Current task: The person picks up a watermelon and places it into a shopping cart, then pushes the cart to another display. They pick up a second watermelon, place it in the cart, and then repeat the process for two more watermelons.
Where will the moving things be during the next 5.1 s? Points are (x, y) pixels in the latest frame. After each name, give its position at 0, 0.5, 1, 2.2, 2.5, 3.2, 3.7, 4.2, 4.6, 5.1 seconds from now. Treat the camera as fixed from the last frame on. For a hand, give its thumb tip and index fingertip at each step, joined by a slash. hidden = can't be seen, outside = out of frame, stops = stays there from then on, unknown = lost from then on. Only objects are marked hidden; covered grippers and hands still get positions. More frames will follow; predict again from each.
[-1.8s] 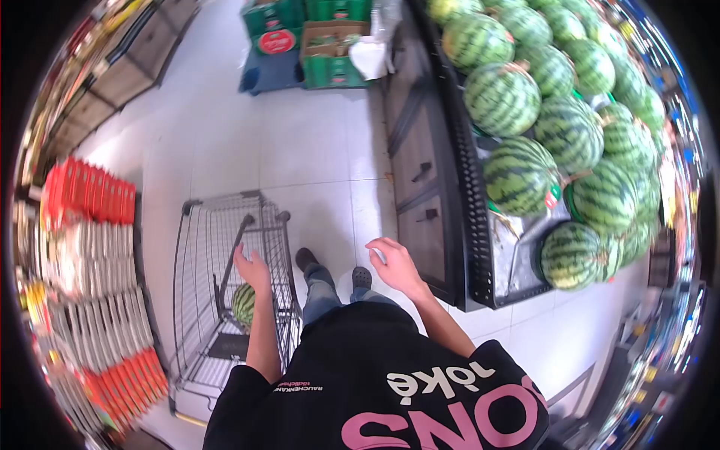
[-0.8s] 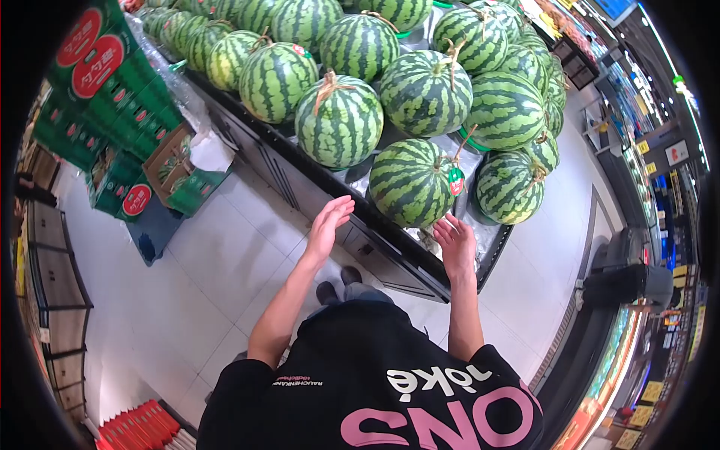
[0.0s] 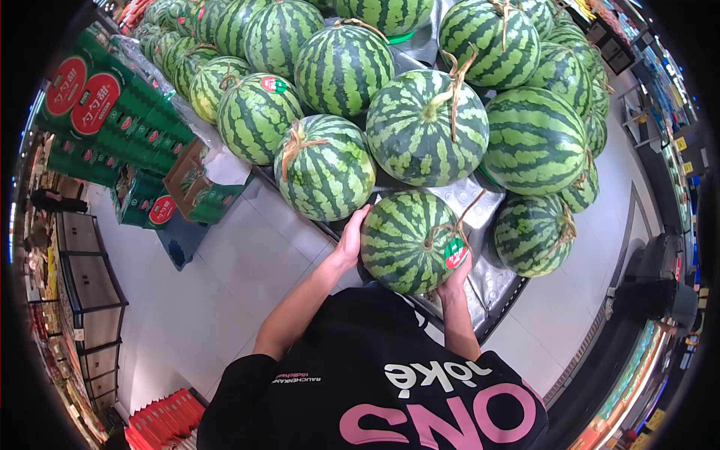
striped watermelon with red sticker and long stem: (412, 242) (414, 244) (337, 310) (268, 434) (291, 427) (325, 413) stops
left hand: (363, 205)/(382, 209) (362, 207)/(386, 203) (269, 319)/(281, 292) outside/(264, 445) outside/(288, 440) (329, 433)/(327, 424) (330, 434)/(329, 425) (331, 434)/(337, 426) (322, 440)/(325, 440) (269, 445)/(265, 443)
right hand: (462, 240)/(447, 232) (474, 241)/(452, 229) (393, 269)/(372, 275) (237, 421)/(246, 424) (263, 420)/(273, 421) (299, 415)/(307, 415) (301, 416)/(309, 415) (302, 417)/(310, 414) (302, 417)/(304, 411) (281, 413)/(282, 408)

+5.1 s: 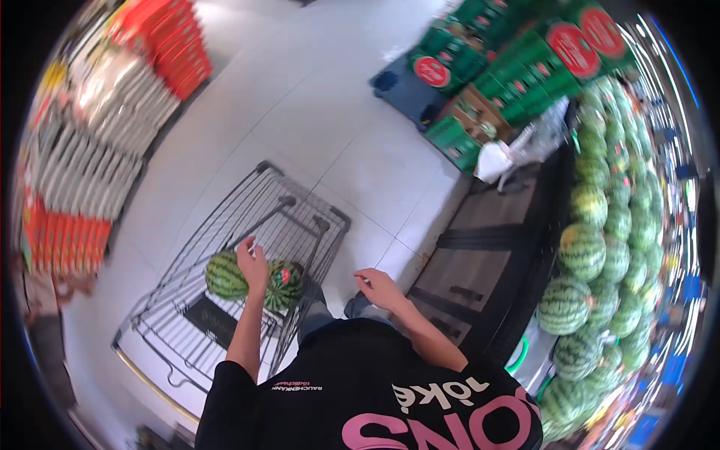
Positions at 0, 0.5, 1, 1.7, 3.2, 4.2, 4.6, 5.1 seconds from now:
pale striped watermelon with dried stem: (578, 353) (578, 353) (578, 353) (579, 348) (574, 350) (568, 349) (570, 349) (594, 331)
left hand: (256, 247)/(253, 238) (476, 277)/(478, 276) (541, 309)/(542, 309) (600, 323)/(590, 330) (592, 327)/(581, 321) (588, 341)/(596, 336) (592, 303)/(592, 306) (582, 251)/(581, 255)
right hand: (359, 280)/(357, 276) (510, 322)/(507, 317) (533, 339)/(530, 335) (549, 377)/(550, 370) (555, 375)/(562, 364) (547, 374)/(550, 368) (546, 370)/(548, 365) (567, 348)/(566, 357)

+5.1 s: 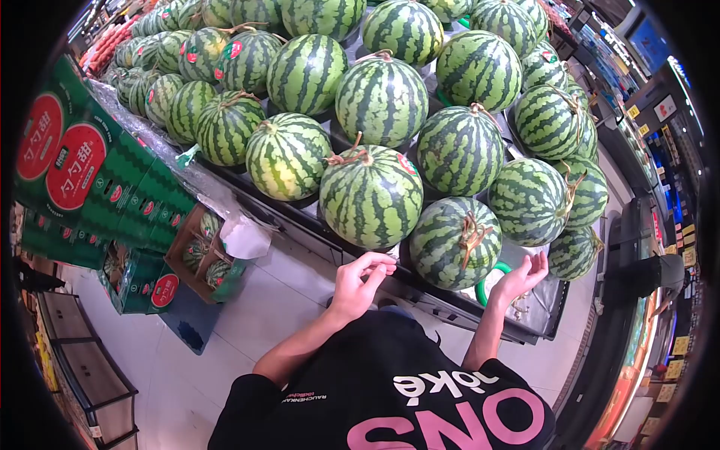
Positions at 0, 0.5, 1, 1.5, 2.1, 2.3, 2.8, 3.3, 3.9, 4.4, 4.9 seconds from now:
dark striped watermelon with dried stem: (460, 150) (460, 150) (457, 150) (457, 150) (458, 147) (440, 201) (284, 361) (222, 403) (297, 433) (357, 440) (375, 445)
left hand: (384, 267)/(391, 260) (431, 172)/(435, 165) (412, 133)/(422, 143) (411, 136)/(423, 144) (371, 168)/(379, 126) (327, 277)/(339, 211) outside/(217, 411) outside outside outside outside
right hand: (530, 258)/(542, 253) (511, 136)/(510, 136) (485, 124)/(471, 129) (486, 112)/(472, 122) (534, 89)/(495, 72) (515, 82)/(468, 76) (222, 290)/(205, 306) (165, 386)/(162, 385) outside outside outside

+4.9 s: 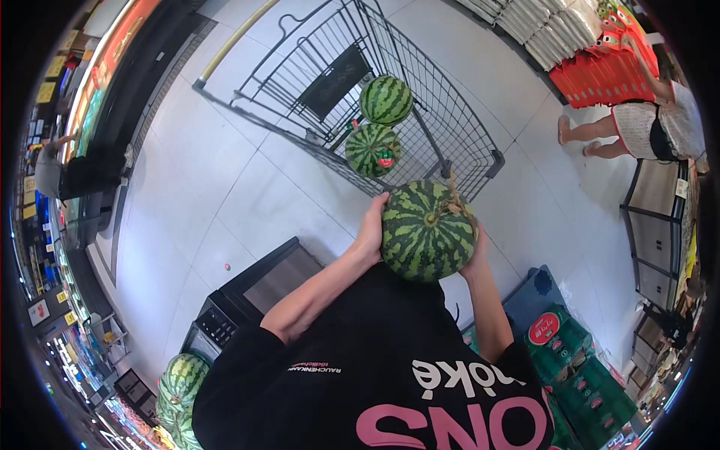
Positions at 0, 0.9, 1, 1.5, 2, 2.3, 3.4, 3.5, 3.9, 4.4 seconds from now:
dark striped watermelon with dried stem: (428, 231) (419, 159) (419, 160) (422, 154) (419, 146) stops
left hand: (386, 193)/(410, 203) (416, 109)/(416, 113) (416, 111)/(415, 114) (416, 135)/(413, 129) (382, 220)/(389, 210) (386, 233)/(391, 217) (425, 269)/(425, 262) (439, 277)/(439, 270) (457, 292)/(455, 284) (452, 395)/(457, 388)
right hand: (474, 218)/(452, 211) (454, 150)/(443, 144) (454, 149)/(443, 143) (454, 146)/(447, 148) (391, 230)/(402, 220) (370, 275)/(373, 271) (400, 382)/(401, 377) (413, 392)/(414, 387) (419, 433)/(421, 428) outside

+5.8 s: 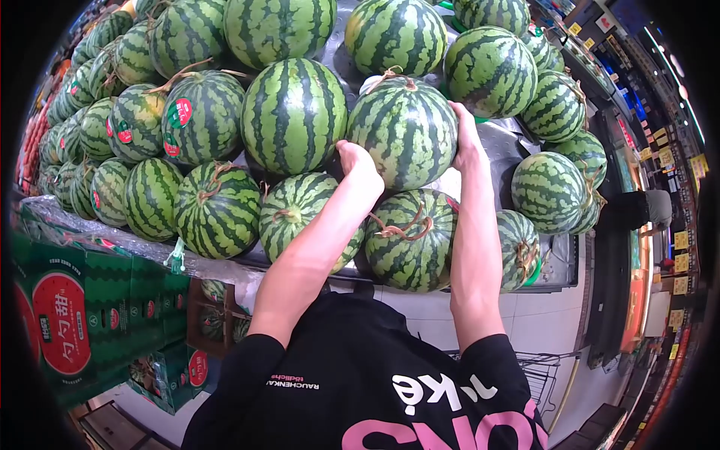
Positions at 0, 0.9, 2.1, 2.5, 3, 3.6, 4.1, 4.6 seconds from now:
striped watermelon with sticker and crossed vine: (403, 133) (452, 176) (462, 423) (459, 425) (442, 409) (426, 393) (419, 387) (410, 380)
left hand: (343, 130)/(385, 110) (345, 120)/(403, 114) (500, 404)/(485, 413) (489, 409)/(477, 416) (468, 397)/(454, 399) (450, 385)/(441, 390) (439, 374)/(430, 378) (432, 362)/(420, 361)
right hand: (450, 101)/(429, 108) (567, 232)/(568, 177) (449, 449)/(457, 437) outside/(461, 439) (442, 432)/(446, 420) (421, 411)/(423, 403) (420, 407)/(423, 398) (416, 401)/(417, 392)

